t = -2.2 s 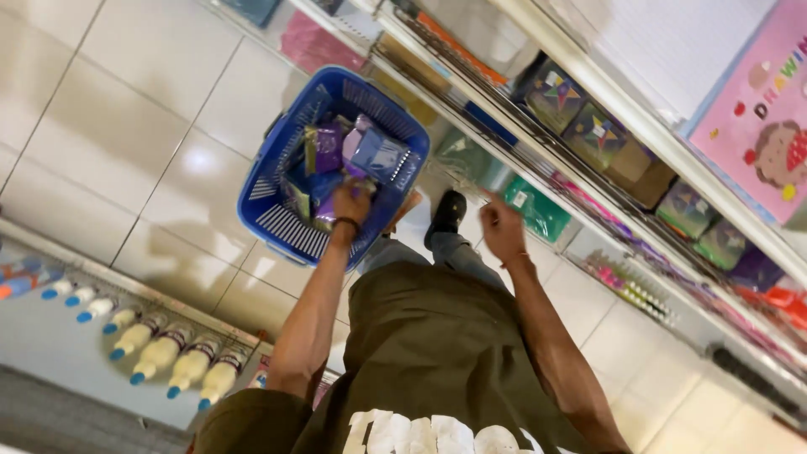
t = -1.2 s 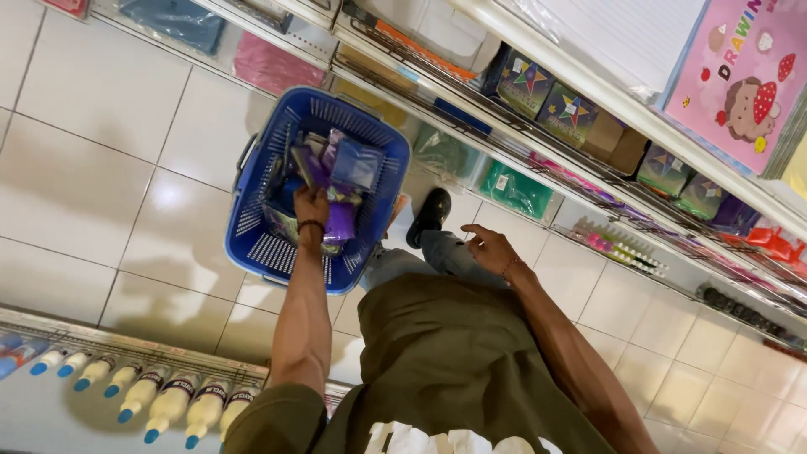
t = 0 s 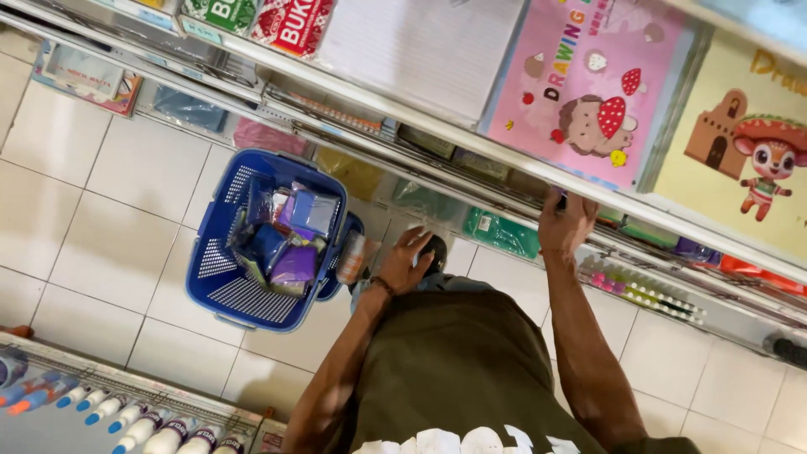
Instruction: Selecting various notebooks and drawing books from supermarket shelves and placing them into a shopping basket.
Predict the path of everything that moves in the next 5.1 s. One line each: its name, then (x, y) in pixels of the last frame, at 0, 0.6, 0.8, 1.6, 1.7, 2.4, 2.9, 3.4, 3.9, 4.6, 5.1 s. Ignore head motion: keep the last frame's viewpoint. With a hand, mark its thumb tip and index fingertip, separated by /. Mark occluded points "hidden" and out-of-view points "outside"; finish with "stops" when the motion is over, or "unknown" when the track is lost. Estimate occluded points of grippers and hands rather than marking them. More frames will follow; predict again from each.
green star-print notebook pack: (560, 201) hidden hidden hidden hidden (527, 165) stops
star-print notebook pack with blue back: hidden hidden hidden hidden hidden hidden (254, 259) (257, 255) (319, 246) (459, 155) (441, 128)
left hand: (430, 256)/(430, 232) (446, 258)/(441, 237) (448, 258)/(443, 238) (436, 259)/(431, 242) (426, 260)/(422, 242) (308, 263)/(299, 250) (292, 267)/(279, 252) (279, 263)/(269, 263) (293, 248)/(289, 236) (353, 229)/(355, 219) (346, 232)/(348, 224)
right hand: (555, 190)/(565, 181) (536, 176)/(543, 171) (522, 183)/(537, 160) (540, 167)/(544, 169) (528, 179)/(526, 164) (392, 274)/(386, 261) (395, 289)/(389, 274) (396, 286)/(391, 275) (356, 265)/(343, 229) (469, 181)/(476, 181) (461, 132)/(476, 124)

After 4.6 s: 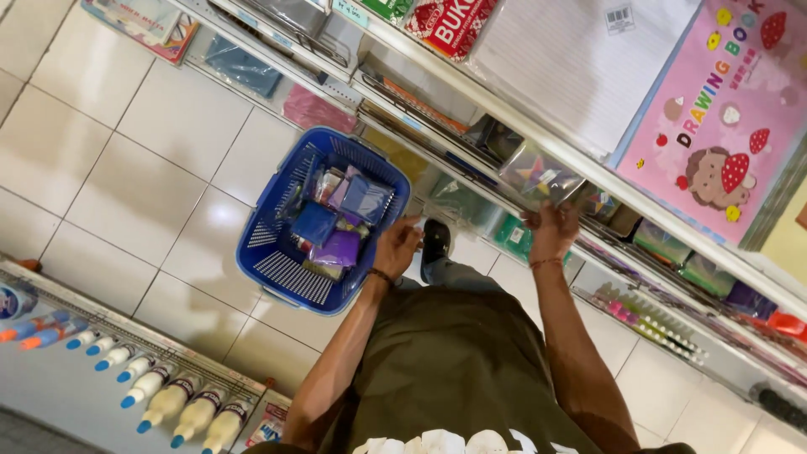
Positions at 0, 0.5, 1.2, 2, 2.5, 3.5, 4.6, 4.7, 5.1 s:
star-print notebook pack with blue back: (540, 174) (517, 141) (512, 146) stops
star-print notebook pack in clear wrap: hidden hidden hidden hidden (312, 188) (378, 200) (586, 139) (585, 156) (585, 163)
left hand: (417, 231)/(419, 219) (411, 233)/(411, 224) (400, 236)/(399, 227) (328, 222)/(315, 211) (327, 205)/(319, 196) (377, 254)/(367, 223) (458, 276)/(452, 244) (456, 281)/(448, 249) (454, 285)/(441, 253)
right hand: (545, 202)/(550, 202) (539, 149)/(554, 143) (536, 159)/(540, 156) (451, 289)/(451, 276) (457, 303)/(458, 291) (424, 229)/(420, 224) (611, 151)/(597, 143) (612, 149)/(597, 143) (619, 143)/(592, 133)

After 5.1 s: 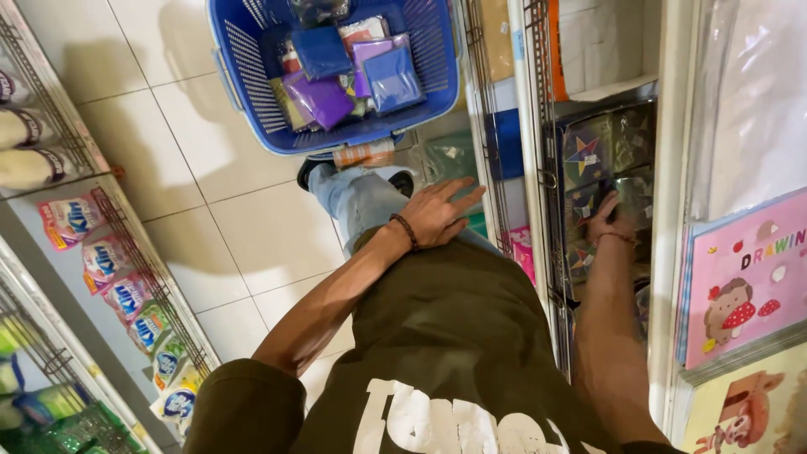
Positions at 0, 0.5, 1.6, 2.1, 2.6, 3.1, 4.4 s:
star-print notebook pack with blue back: (320, 52) (320, 52) (320, 52) (307, 14) (438, 119) (558, 224) (603, 218)
left hand: (464, 224)/(484, 188) (438, 201)/(454, 175) (334, 82)/(333, 61) (328, 66)/(309, 16) (423, 127)/(425, 121) (487, 206)/(496, 197) (434, 186)/(437, 172)
right hand: (624, 212)/(615, 189) (616, 204)/(612, 192) (425, 199)/(420, 193) (434, 196)/(431, 189) (469, 190)/(474, 176) (562, 257)/(574, 257) (589, 255)/(603, 246)

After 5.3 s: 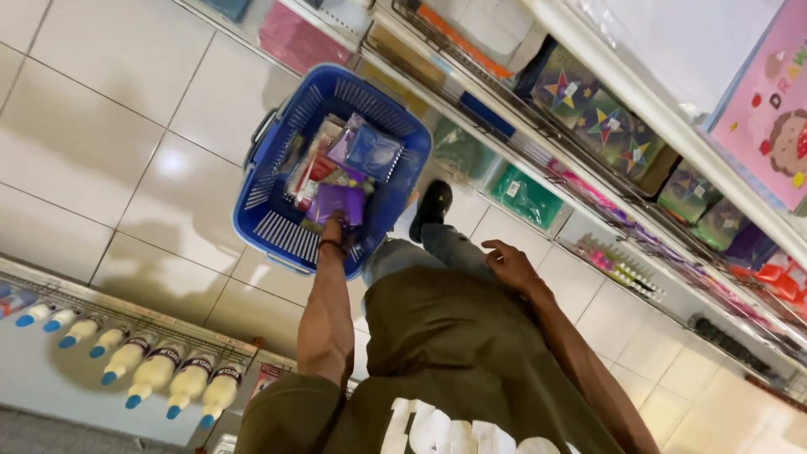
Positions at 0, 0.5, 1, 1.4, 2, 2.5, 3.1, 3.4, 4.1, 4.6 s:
star-print notebook pack with purple back: (338, 204) (340, 207) (417, 208) (484, 189) (585, 86) (592, 58) (508, 112) stops
left hand: (343, 210)/(346, 216) (335, 213)/(338, 209) (411, 235)/(420, 219) (459, 248)/(472, 229) (472, 234)/(473, 215) (465, 221)/(464, 203) (450, 226)/(448, 208) (416, 214)/(414, 200) (364, 162)/(372, 177) (365, 151)/(367, 155)
right hand: (487, 258)/(482, 245) (482, 260)/(476, 247) (474, 213)/(449, 220) (508, 198)/(495, 190) (622, 91)/(611, 97) (619, 54)/(618, 66) (564, 121)/(550, 144) (475, 196)/(469, 199) (474, 256)/(468, 253) (461, 261)/(457, 257)

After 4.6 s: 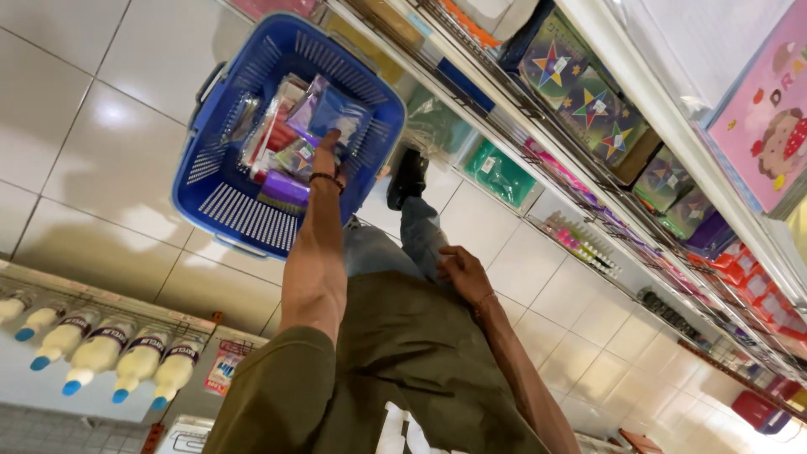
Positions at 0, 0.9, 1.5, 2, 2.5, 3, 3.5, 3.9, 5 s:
star-print notebook pack with blue back: (338, 117) (457, 194) (587, 100) (583, 55) (575, 23) (539, 60) hidden hidden hidden
star-print notebook pack with purple back: (285, 190) (285, 190) (285, 190) (285, 190) (285, 190) (285, 190) (285, 190) (260, 191) (449, 174)
left hand: (338, 133)/(339, 137) (437, 209)/(444, 195) (470, 209)/(467, 177) (457, 223)/(453, 201) (445, 223)/(438, 203) (380, 205)/(375, 191) (321, 179)/(298, 167) (302, 194)/(291, 197) (419, 180)/(408, 188)
right hand: (444, 258)/(439, 252) (461, 229)/(469, 192) (594, 131)/(596, 127) (596, 85)/(586, 80) (597, 49)/(579, 46) (470, 152)/(465, 145) (426, 219)/(421, 207) (430, 232)/(428, 219) (453, 193)/(449, 171)

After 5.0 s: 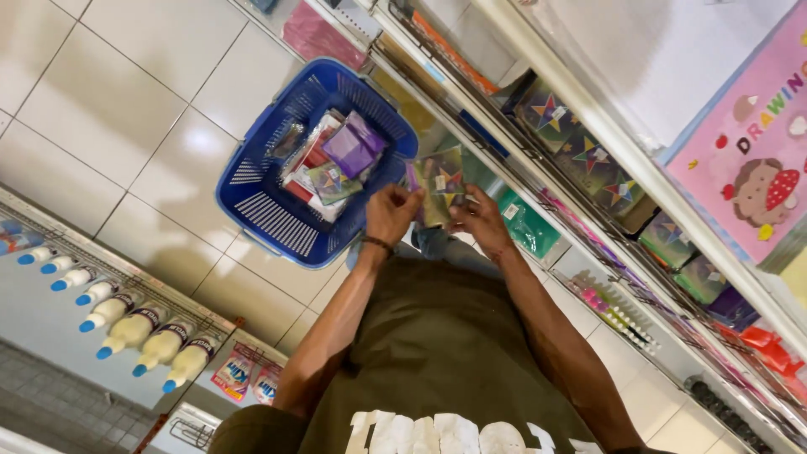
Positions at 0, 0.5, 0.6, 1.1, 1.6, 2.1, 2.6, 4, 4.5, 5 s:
star-print notebook pack with purple back: (436, 184) (580, 174) (596, 169) (565, 139) (559, 142) (554, 129) stops
star-print notebook pack in clear wrap: (286, 140) (286, 140) (286, 140) (286, 140) (286, 140) (286, 140) (288, 163) (556, 209) (656, 141) (649, 98)
left hand: (418, 192)/(409, 200) (506, 168)/(508, 164) (505, 172)/(509, 167) (477, 194)/(476, 188) (433, 194)/(434, 189) (354, 193)/(343, 185) (306, 181)/(293, 167) (517, 226)/(516, 206) (506, 247)/(501, 229) (494, 248)/(487, 232)
right hand: (452, 209)/(454, 190) (562, 190)/(575, 179) (585, 179)/(602, 166) (583, 139)/(584, 138) (583, 155)/(591, 153) (518, 233)/(515, 223) (495, 266)/(493, 256) (564, 238)/(563, 223) (662, 168)/(655, 168) (668, 116)/(649, 119)

